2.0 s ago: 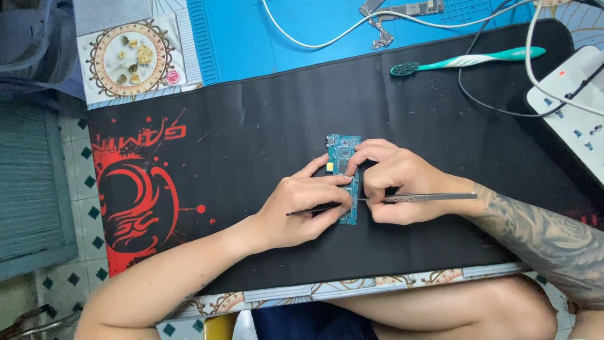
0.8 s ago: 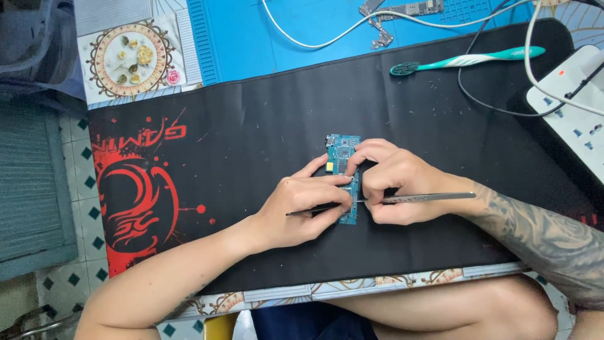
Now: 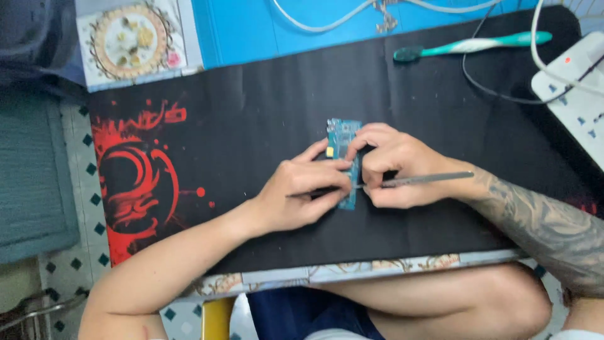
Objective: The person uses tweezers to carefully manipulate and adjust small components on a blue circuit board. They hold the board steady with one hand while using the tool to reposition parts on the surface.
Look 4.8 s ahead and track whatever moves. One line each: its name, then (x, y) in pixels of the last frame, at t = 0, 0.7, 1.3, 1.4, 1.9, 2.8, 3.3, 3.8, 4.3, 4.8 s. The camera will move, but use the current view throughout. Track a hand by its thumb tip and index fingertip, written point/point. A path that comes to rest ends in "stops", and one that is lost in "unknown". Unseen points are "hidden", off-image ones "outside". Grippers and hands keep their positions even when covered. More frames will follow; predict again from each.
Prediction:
blue circuit board: (344, 164) (341, 171) (328, 160) (326, 168) (336, 175) (329, 177) stops
silver perforated tweezers: (415, 180) (413, 174) (397, 159) (391, 159) (406, 151) (397, 135) stops
thin black tweezers: (315, 192) (309, 175) (315, 204) (315, 217) (296, 170) (302, 163) stops
left hand: (344, 191)/(351, 191) (340, 177)/(344, 173) (338, 195)/(350, 190) (341, 204)/(355, 205) (330, 162)/(335, 162) (328, 155)/(338, 154) stops
right hand: (365, 188)/(380, 193) (362, 187)/(367, 188) (348, 146)/(341, 145) (346, 144)/(338, 144) (361, 140)/(343, 140) (346, 152)/(354, 157) (345, 152)/(353, 157) (346, 149)/(352, 154) (349, 150)/(353, 156) (352, 148)/(356, 154)

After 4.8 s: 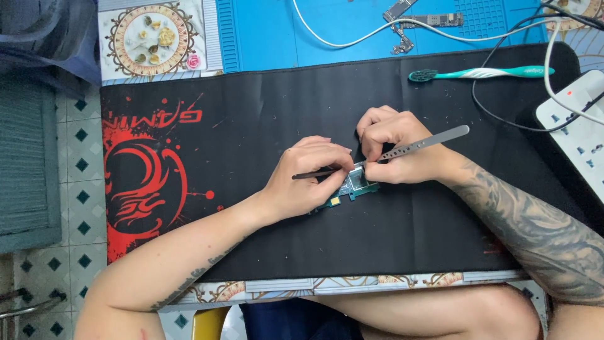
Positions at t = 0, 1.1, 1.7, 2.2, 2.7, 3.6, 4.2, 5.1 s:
silver perforated tweezers: (412, 147) (414, 151) (415, 152) (413, 151) (414, 154) (413, 157) stops

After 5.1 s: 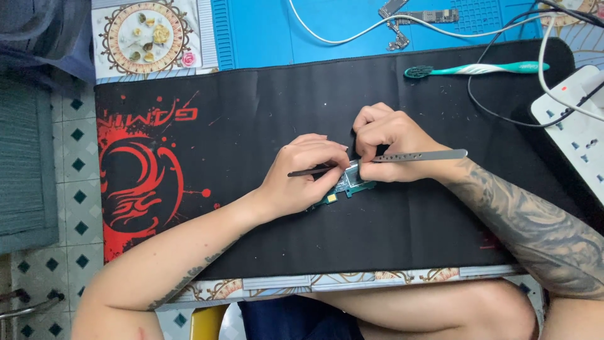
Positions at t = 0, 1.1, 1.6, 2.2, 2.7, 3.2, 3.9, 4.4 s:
silver perforated tweezers: (410, 157) (409, 156) (409, 156) (409, 157) (402, 147) (411, 146) (410, 144) (416, 141)
right hand: (360, 160)/(367, 167) (359, 162)/(366, 170) (358, 162)/(363, 170) (357, 163)/(364, 171) (364, 154)/(364, 156) (370, 158)/(381, 159) (371, 157)/(380, 160) (377, 153)/(387, 155)

